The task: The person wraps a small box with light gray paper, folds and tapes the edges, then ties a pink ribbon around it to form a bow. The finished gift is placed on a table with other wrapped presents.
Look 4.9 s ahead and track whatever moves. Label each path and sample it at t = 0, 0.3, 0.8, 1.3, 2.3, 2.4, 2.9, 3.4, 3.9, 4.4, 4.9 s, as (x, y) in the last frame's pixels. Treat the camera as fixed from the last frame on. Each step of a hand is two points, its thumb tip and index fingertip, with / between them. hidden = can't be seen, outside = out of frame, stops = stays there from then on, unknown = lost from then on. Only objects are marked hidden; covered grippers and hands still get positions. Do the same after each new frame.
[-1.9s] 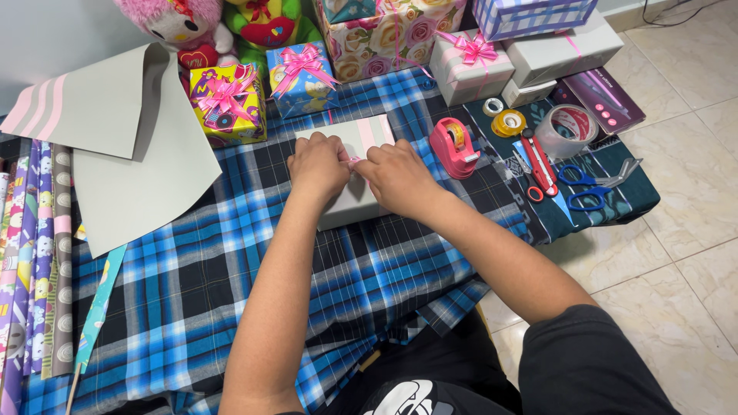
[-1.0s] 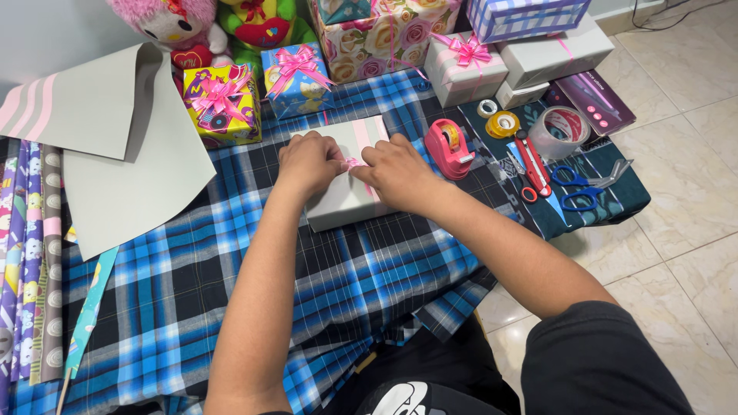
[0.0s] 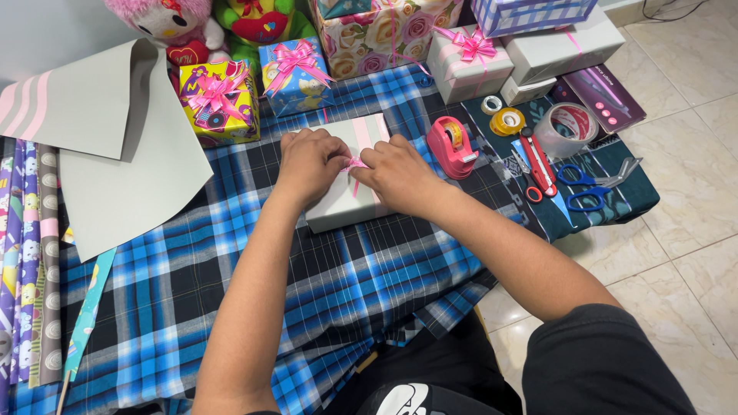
right hand: (370, 183)/(358, 176) (370, 183)/(358, 175) (370, 183)/(359, 178) (369, 182)/(354, 176) (373, 163)/(371, 152) (368, 164)/(367, 155) (366, 174)/(368, 165) (365, 160)/(365, 158) (365, 157)/(364, 151) (365, 174)/(362, 171) (373, 183)/(356, 175)

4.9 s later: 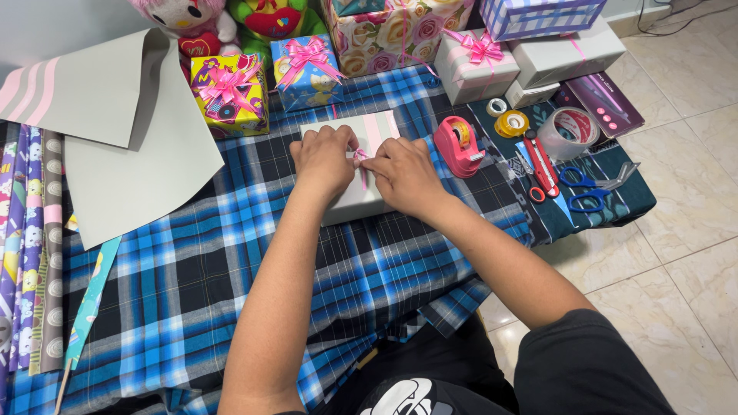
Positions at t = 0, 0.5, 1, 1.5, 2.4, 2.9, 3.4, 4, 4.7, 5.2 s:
left hand: (358, 164)/(352, 148) (359, 161)/(350, 155) (359, 161)/(350, 158) (353, 163)/(348, 159) (356, 167)/(346, 162) (355, 168)/(346, 163) (359, 167)/(347, 163) (360, 167)/(348, 163) (346, 157)/(342, 156) (354, 161)/(348, 157)
right hand: (381, 175)/(365, 168) (382, 174)/(365, 164) (381, 173)/(367, 165) (383, 176)/(366, 169) (384, 177)/(366, 169) (379, 166)/(377, 143) (374, 152)/(373, 144) (371, 176)/(364, 168) (376, 180)/(363, 164) (383, 177)/(364, 162)

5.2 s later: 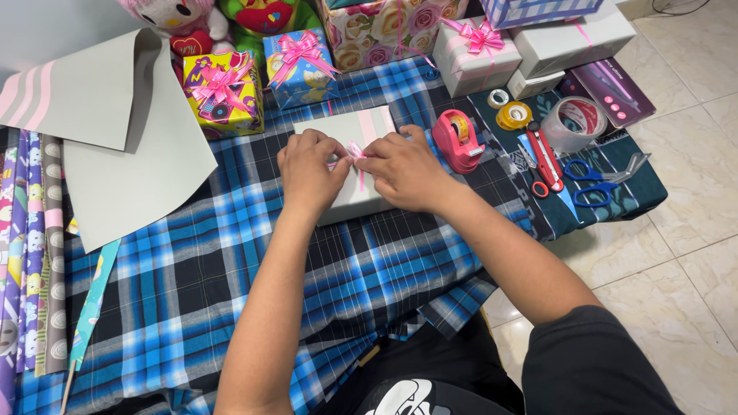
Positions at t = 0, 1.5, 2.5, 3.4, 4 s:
thin pink ribbon: (356, 156) (361, 160) (365, 163) (363, 155) (372, 160)
right hand: (379, 178)/(359, 164) (368, 163)/(371, 157) (381, 172)/(370, 152) (381, 149)/(386, 146) (386, 153)/(393, 151)

